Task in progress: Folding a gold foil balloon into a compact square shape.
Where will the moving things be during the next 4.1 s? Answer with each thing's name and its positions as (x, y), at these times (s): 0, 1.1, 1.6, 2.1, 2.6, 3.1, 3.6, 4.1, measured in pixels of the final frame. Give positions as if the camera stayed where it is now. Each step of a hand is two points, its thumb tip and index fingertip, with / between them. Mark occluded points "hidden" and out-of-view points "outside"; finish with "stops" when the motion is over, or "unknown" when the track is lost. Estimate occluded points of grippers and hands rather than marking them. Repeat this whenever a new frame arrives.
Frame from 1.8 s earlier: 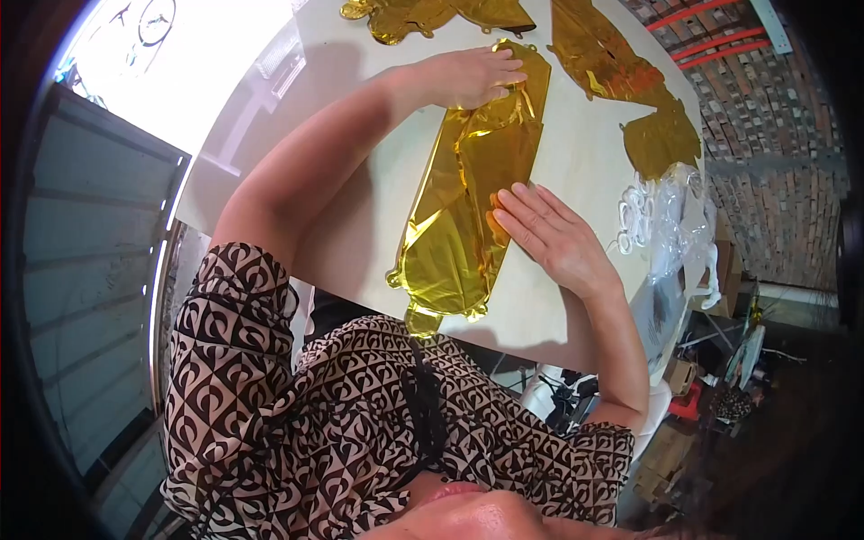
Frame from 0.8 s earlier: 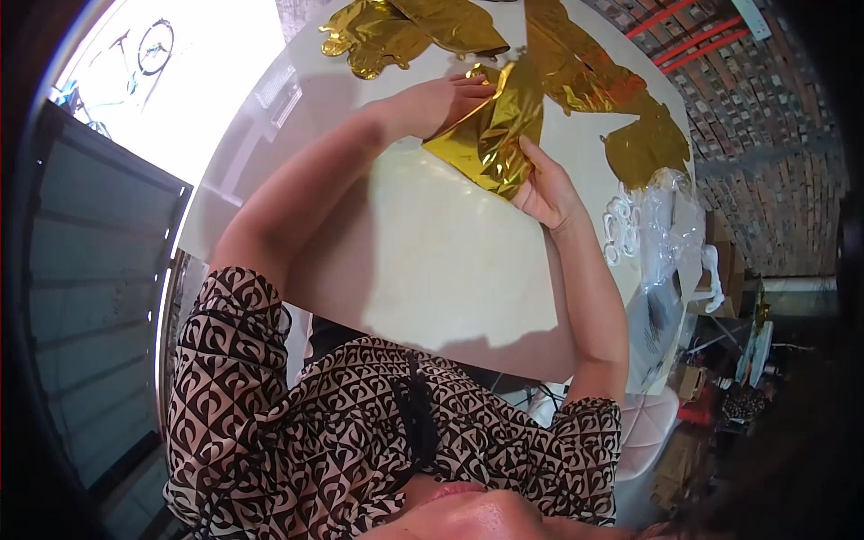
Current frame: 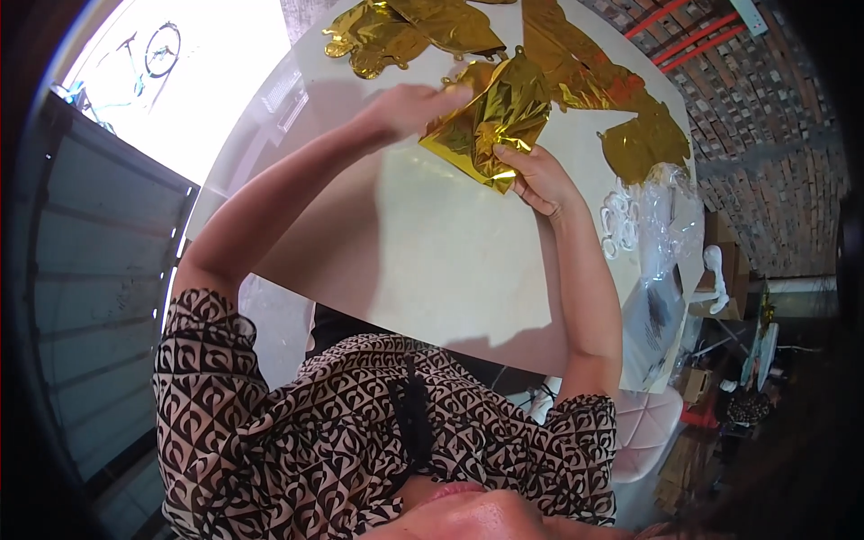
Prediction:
gold foil balloon: (491, 124) (492, 122) (494, 126) (497, 126) (494, 120) (480, 123) (465, 176) (455, 194)
left hand: (462, 112)/(439, 114) (454, 122)/(438, 111) (460, 114)/(469, 104) (455, 125)/(460, 119) (471, 139)/(448, 141) (443, 159)/(433, 151) (413, 187)/(420, 180) (409, 192)/(427, 180)
right hand: (499, 141)/(488, 138) (499, 149)/(491, 142) (505, 155)/(496, 149) (505, 153)/(495, 148) (505, 149)/(498, 152) (502, 141)/(494, 154) (488, 202)/(478, 167) (494, 206)/(478, 187)

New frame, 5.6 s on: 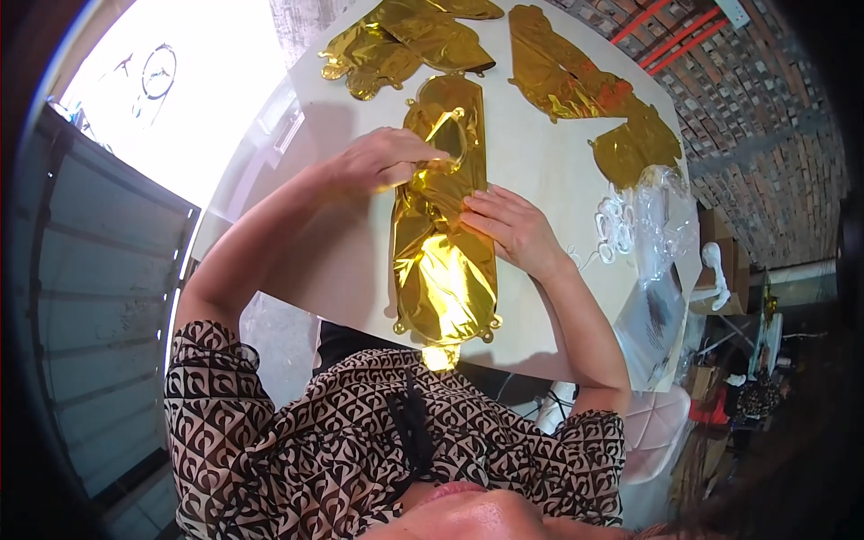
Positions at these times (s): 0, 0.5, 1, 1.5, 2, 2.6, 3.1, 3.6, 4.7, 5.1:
gold foil balloon: (443, 216) (461, 175) (460, 138) (448, 139) (443, 158) (443, 161) (442, 168) (441, 166) (443, 173) (439, 176)
left hand: (406, 166)/(440, 159) (422, 182)/(431, 172) (421, 184)/(405, 182) (426, 167)/(408, 183) (413, 186)/(396, 192) (434, 247)/(451, 201) (433, 260)/(451, 216) (431, 262)/(450, 222) (444, 233)/(453, 181) (448, 234)/(455, 181)
right hand: (482, 236)/(466, 213) (489, 217)/(477, 198) (482, 151)/(483, 178) (487, 173)/(503, 156) (480, 198)/(492, 173) (476, 205)/(490, 180) (472, 211)/(486, 203) (459, 229)/(474, 181) (468, 183)/(461, 148) (442, 163)/(430, 134)

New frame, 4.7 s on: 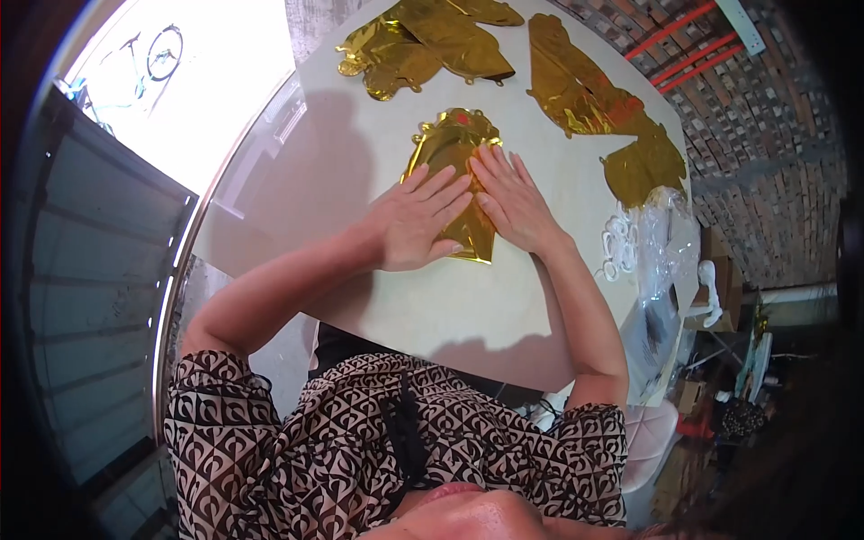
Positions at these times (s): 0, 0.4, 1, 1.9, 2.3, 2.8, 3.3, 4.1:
gold foil balloon: (456, 182) (453, 185) (464, 181) (465, 178) (474, 171) (471, 267) stops
right hand: (481, 194)/(476, 157) (458, 173)/(446, 141) (509, 148)/(531, 137) (482, 166)/(482, 170) (507, 172)/(501, 168) (508, 294)/(497, 282) (524, 263)/(520, 227) (501, 252)/(499, 230)

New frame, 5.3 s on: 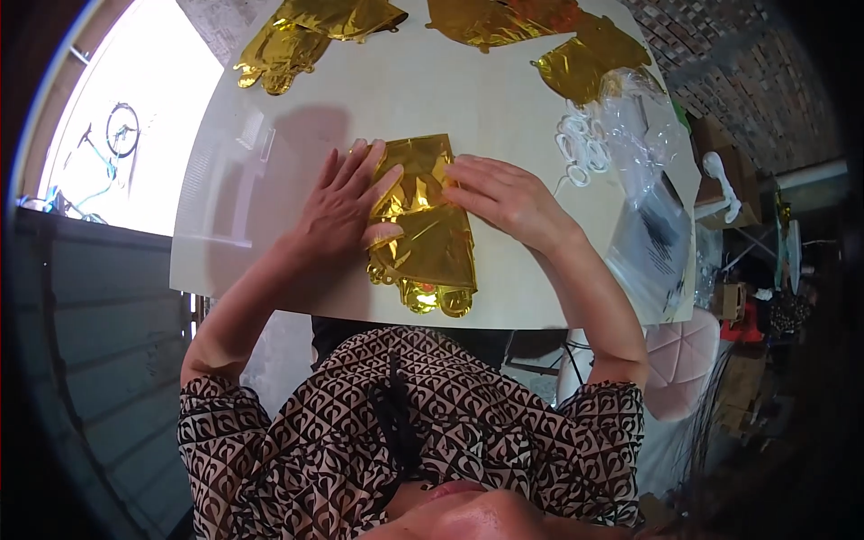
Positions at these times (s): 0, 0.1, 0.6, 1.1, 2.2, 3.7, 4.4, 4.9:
right hand: (474, 202)/(457, 188) (475, 209)/(454, 195) (491, 239)/(454, 227) (470, 235)/(447, 229) (479, 235)/(456, 225) (462, 231)/(477, 243) (465, 255)/(488, 285) (445, 303)/(434, 240)

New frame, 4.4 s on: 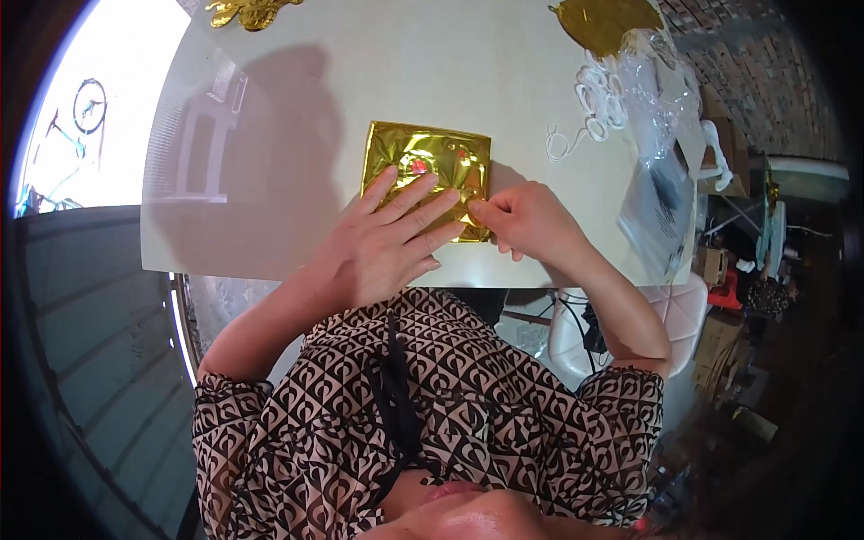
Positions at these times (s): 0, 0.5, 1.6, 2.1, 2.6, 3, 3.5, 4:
gold foil balloon: (427, 181) (421, 179) (421, 183) (421, 179) (412, 180) (409, 176) (419, 175) (417, 176)
left hand: (429, 266)/(455, 225) (424, 264)/(453, 222) (409, 301)/(422, 244) (401, 287)/(422, 247) (370, 269)/(370, 238) (351, 226)/(351, 203) (375, 221)/(367, 207) (367, 213)/(358, 222)
right hand: (471, 205)/(495, 238) (448, 259)/(438, 189) (450, 251)/(434, 195) (447, 248)/(406, 203) (442, 246)/(398, 204) (434, 239)/(395, 197) (436, 238)/(400, 194) unknown

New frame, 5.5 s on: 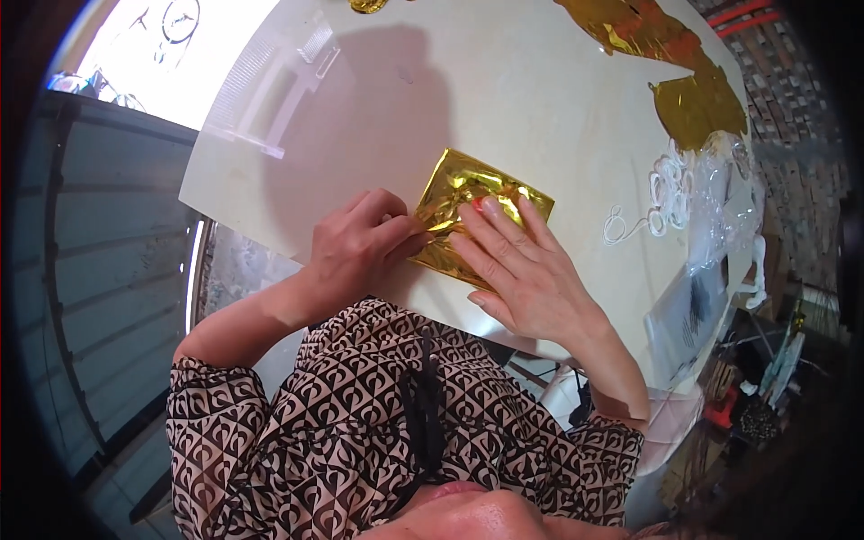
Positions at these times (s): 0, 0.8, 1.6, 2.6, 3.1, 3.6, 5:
left hand: (419, 240)/(416, 226) (409, 254)/(412, 231) (425, 240)/(413, 243) (414, 244)/(398, 233) (408, 257)/(417, 231) (429, 241)/(419, 239) (427, 244)/(414, 243)

